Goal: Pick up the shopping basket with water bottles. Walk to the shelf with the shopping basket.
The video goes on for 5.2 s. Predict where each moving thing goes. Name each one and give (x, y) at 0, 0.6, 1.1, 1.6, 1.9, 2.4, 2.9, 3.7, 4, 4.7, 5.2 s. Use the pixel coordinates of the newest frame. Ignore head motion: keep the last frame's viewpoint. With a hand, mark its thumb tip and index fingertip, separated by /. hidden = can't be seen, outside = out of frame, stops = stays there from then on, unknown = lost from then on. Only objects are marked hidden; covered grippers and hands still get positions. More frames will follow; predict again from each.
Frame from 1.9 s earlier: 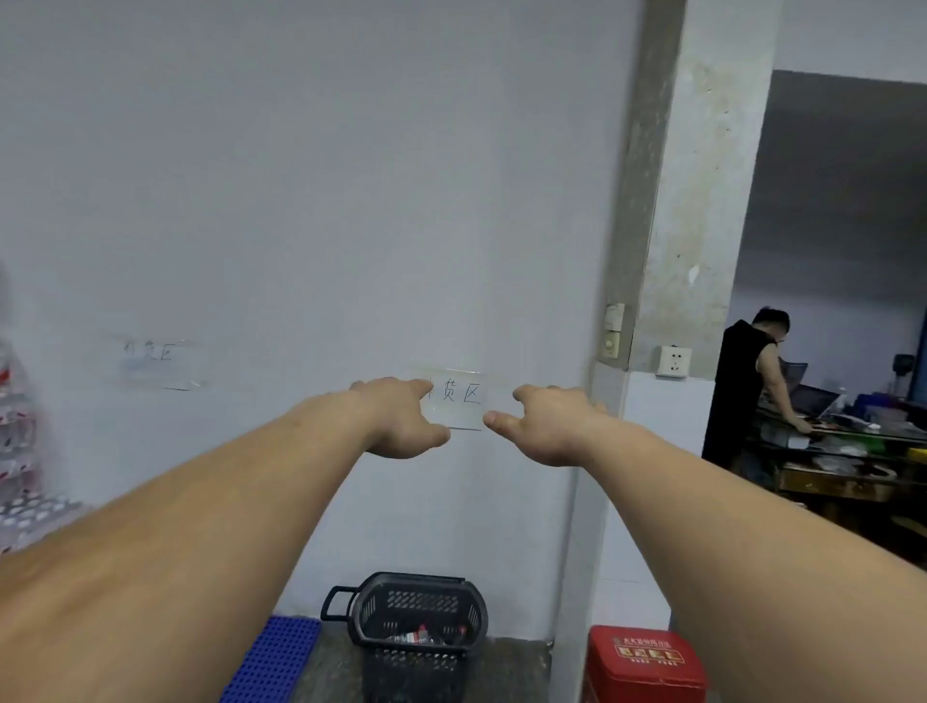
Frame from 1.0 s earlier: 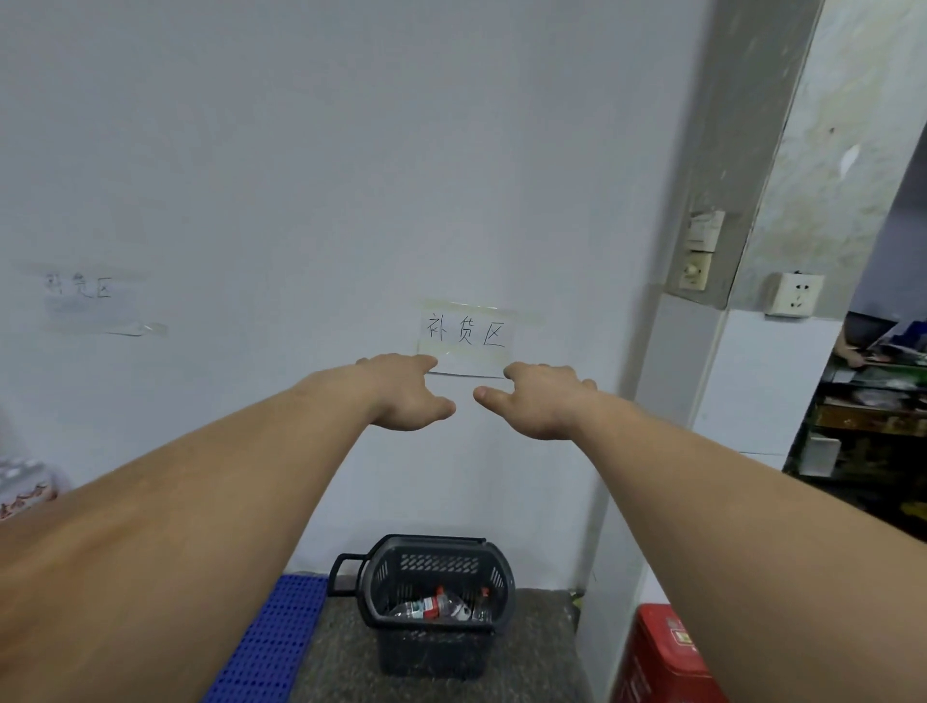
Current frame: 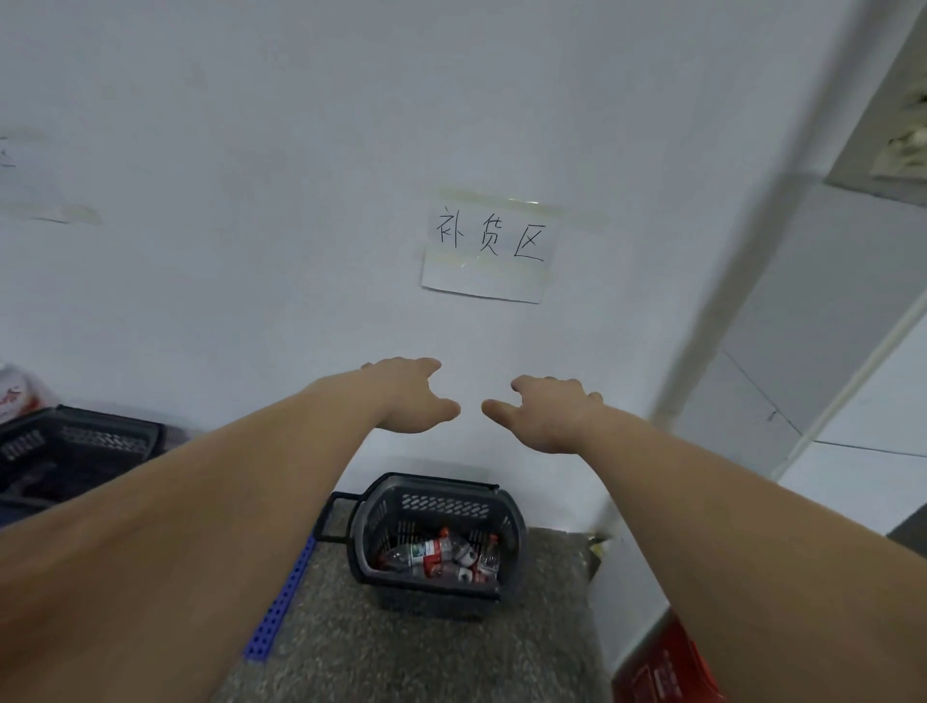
black plastic shopping basket: (437, 545) (437, 545) (437, 545) (437, 545) (437, 545) (437, 545) (437, 545) (439, 535) (460, 514) (557, 440) (668, 470)
left hand: (455, 402)/(435, 355) (433, 405)/(423, 377) (456, 427)/(442, 411) (436, 467)/(425, 455) (418, 504)/(416, 506) (390, 516)/(378, 502) (373, 514)/(353, 493) (375, 504)/(358, 488) (396, 475)/(381, 460) (479, 353)/(464, 329) (615, 347)/(604, 316)
right hand: (484, 398)/(516, 388) (459, 399)/(486, 398) (473, 424)/(488, 427) (472, 482)/(482, 484) (464, 498)/(472, 504) (476, 500)/(486, 493) (507, 513)/(517, 510) (521, 511)/(531, 520) (546, 498)/(560, 507) (695, 423)/(717, 441) outside

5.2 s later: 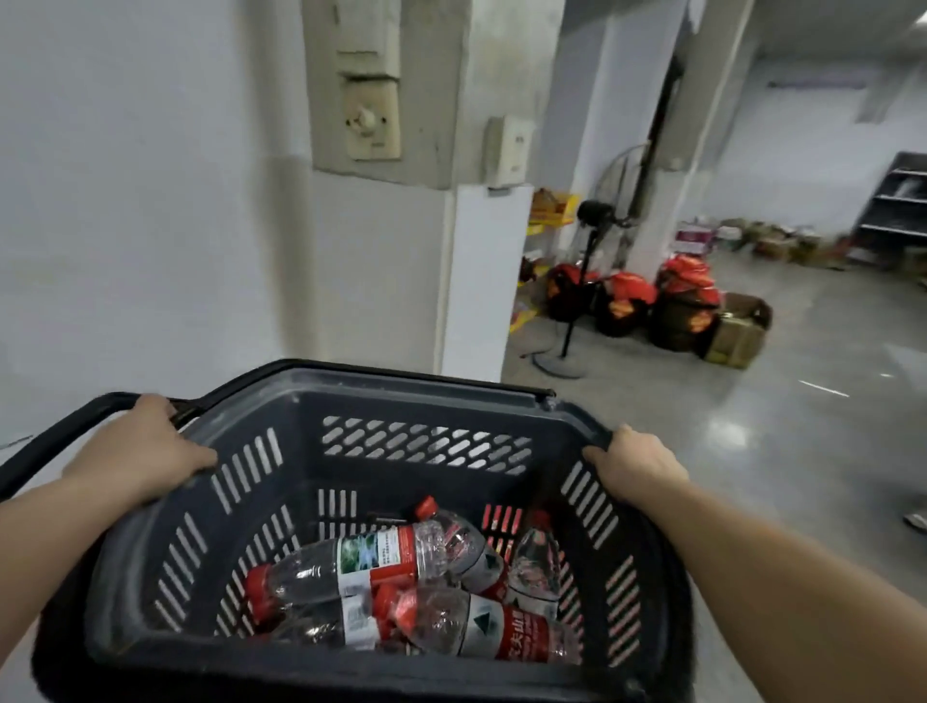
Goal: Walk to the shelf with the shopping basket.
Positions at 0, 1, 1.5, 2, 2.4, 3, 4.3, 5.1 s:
black plastic shopping basket: (380, 551) (822, 446) (810, 385) (826, 353) (856, 342) (909, 337) outside outside
left hand: (219, 460)/(170, 420) (712, 364)/(679, 337) (739, 292)/(723, 275) (767, 274)/(751, 262) (802, 271)/(791, 260) (864, 273)/(859, 265) outside outside
right hand: (585, 442)/(612, 449) outside outside outside outside outside outside outside

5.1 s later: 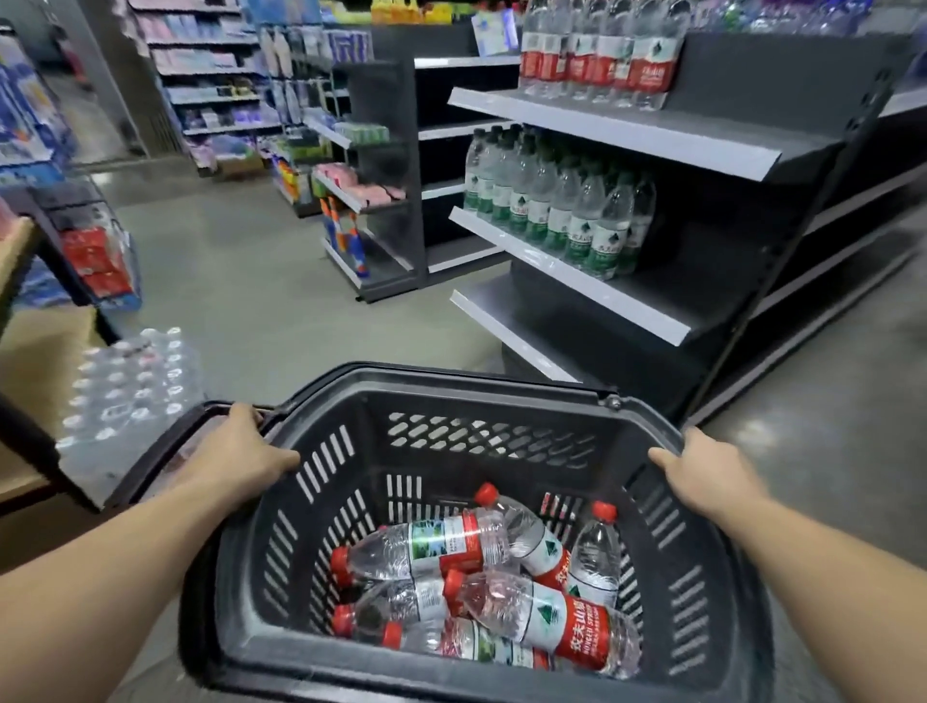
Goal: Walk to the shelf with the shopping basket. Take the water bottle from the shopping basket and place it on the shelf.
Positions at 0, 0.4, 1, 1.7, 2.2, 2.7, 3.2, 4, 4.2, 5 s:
black plastic shopping basket: (471, 548) (394, 467) (352, 400) (380, 418) (397, 431) (410, 428) (410, 432) (423, 432) stops
red-capped water bottle: (427, 546) (427, 546) (427, 546) (427, 546) (427, 546) (427, 546) (427, 546) (427, 546) (427, 546) (426, 442)
red-capped water bottle: (594, 561) (594, 561) (594, 561) (594, 561) (594, 561) (594, 561) (594, 561) (594, 561) (594, 561) (494, 518)
left hand: (300, 453)/(260, 429) (289, 384)/(267, 357) (319, 334)/(311, 316) (362, 362)/(358, 345) (385, 380)/(383, 365) (393, 384)/(391, 369) (396, 386)/(391, 372) (462, 371)/(463, 361) (464, 380)/(464, 372) (425, 446)/(442, 431)
right hand: (655, 445)/(683, 457) (570, 422)/(599, 436) (500, 415)/(525, 431) (482, 441)/(500, 457) (484, 452)/(495, 465) (489, 449)/(500, 460) (489, 449)/(502, 460) (491, 394)/(508, 400) (491, 402)/(498, 411) (467, 457)/(470, 455)

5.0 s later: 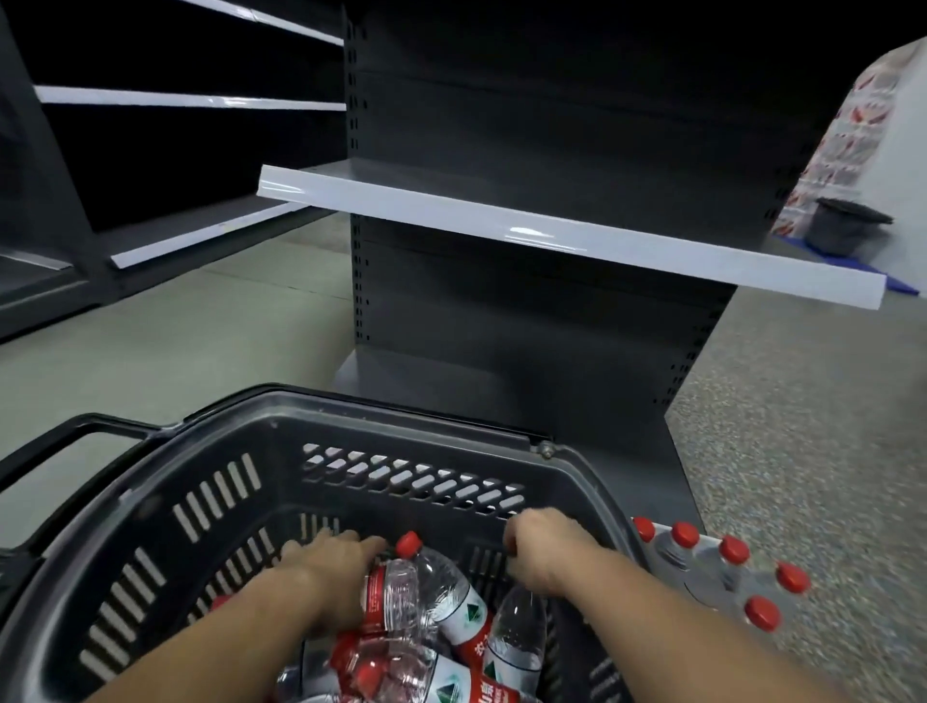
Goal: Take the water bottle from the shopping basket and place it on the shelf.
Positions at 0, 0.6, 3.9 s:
red-capped water bottle: (362, 597) (372, 597) outside
red-capped water bottle: (516, 638) (513, 641) outside
left hand: (377, 613)/(387, 536) (370, 651)/(404, 566) outside
right hand: (523, 560)/(510, 551) (519, 603)/(507, 580) outside

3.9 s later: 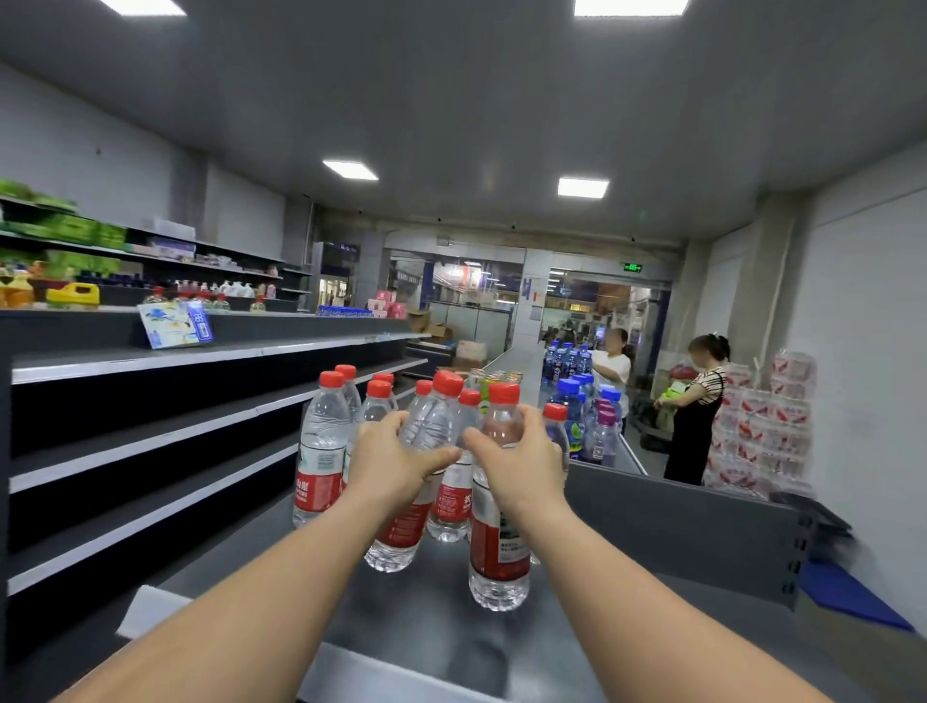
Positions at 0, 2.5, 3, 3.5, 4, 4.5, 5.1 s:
red-capped water bottle: (414, 475) hidden hidden hidden hidden hidden (417, 450)
red-capped water bottle: (501, 500) hidden hidden hidden hidden hidden (466, 458)
right hand: (466, 425)/(494, 406) outside outside outside outside outside outside

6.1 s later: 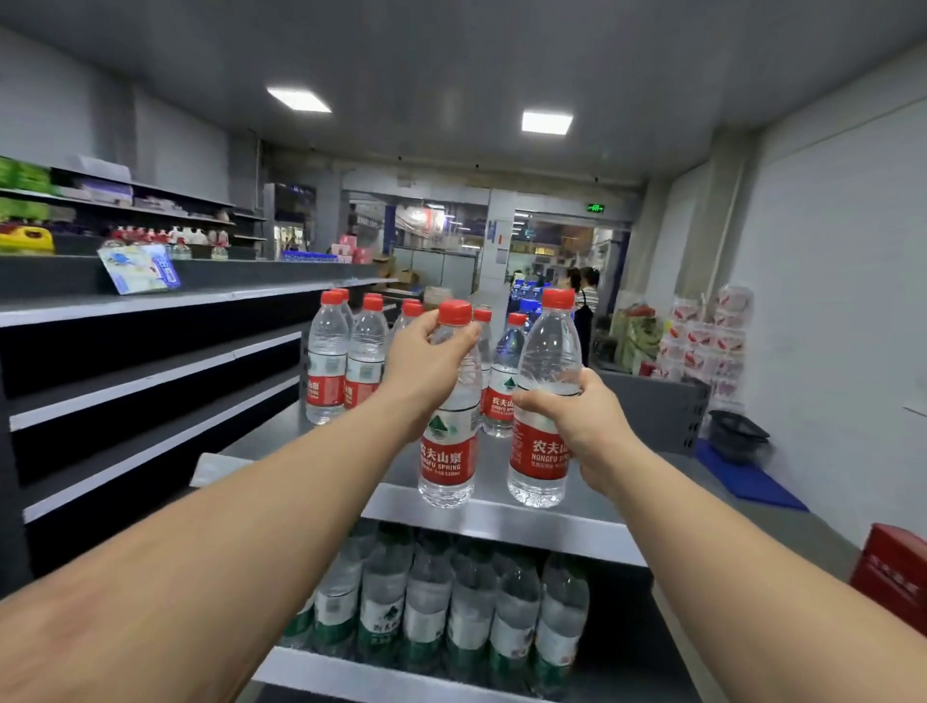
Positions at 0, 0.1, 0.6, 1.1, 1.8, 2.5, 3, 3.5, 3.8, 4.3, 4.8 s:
red-capped water bottle: (546, 399) (549, 394) (530, 384) (525, 384) (515, 392) hidden hidden hidden hidden hidden hidden
red-capped water bottle: (450, 406) (470, 395) (490, 372) (491, 378) (477, 393) hidden hidden hidden hidden hidden hidden
left hand: (481, 319)/(469, 309) (495, 322)/(482, 313) (507, 320)/(495, 329) (502, 339)/(487, 307) (449, 453)/(444, 462) outside outside outside outside outside outside
right hand: (511, 398)/(541, 373) (515, 394)/(541, 374) (504, 388)/(525, 373) (512, 432)/(524, 415) (497, 445)/(486, 461) outside outside outside outside outside outside

